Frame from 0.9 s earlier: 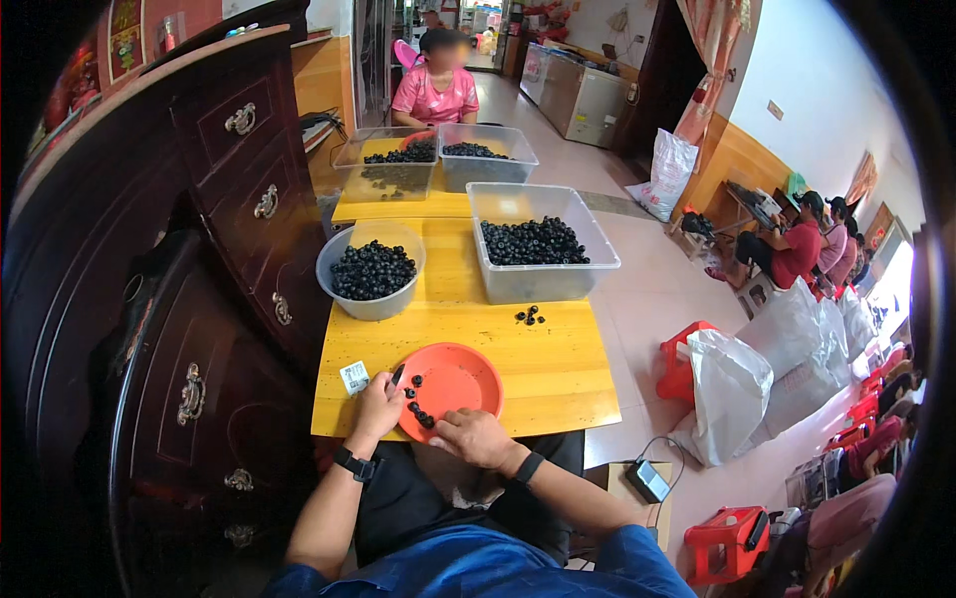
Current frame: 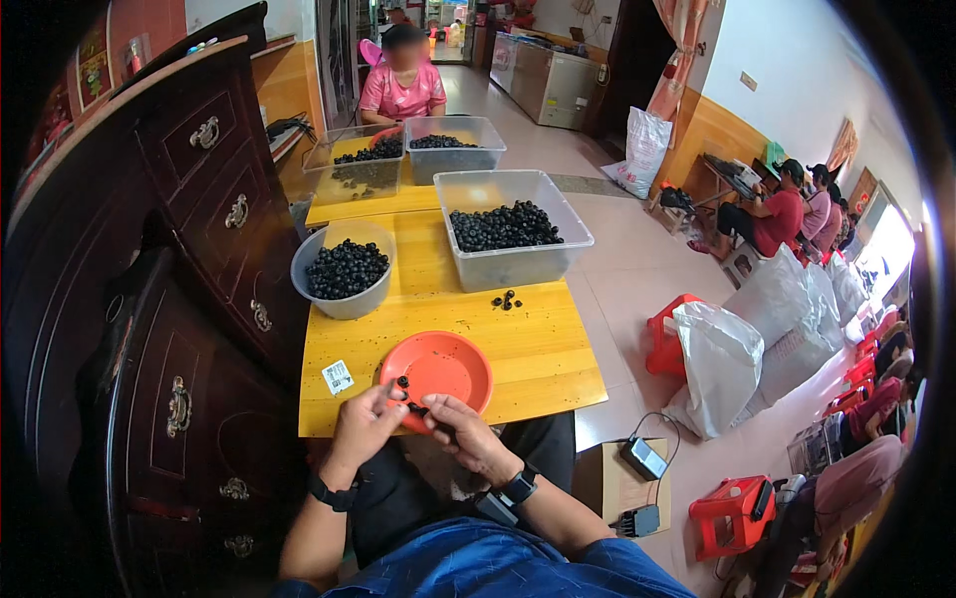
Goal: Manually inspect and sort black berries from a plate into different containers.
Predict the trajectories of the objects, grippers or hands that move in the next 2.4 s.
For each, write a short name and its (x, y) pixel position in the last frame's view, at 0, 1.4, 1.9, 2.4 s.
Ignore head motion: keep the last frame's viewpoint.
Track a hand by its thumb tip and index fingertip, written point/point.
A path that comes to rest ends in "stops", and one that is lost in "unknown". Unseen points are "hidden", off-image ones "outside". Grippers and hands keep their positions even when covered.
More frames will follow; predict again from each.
black berry: (418, 410) (451, 419) (448, 428) (446, 430)
left hand: (399, 410)/(395, 399) (437, 427)/(433, 413) (448, 438)/(428, 423) (449, 438)/(428, 427)
right hand: (439, 401)/(428, 401) (464, 404)/(454, 422) (459, 413)/(451, 425) (456, 418)/(445, 423)

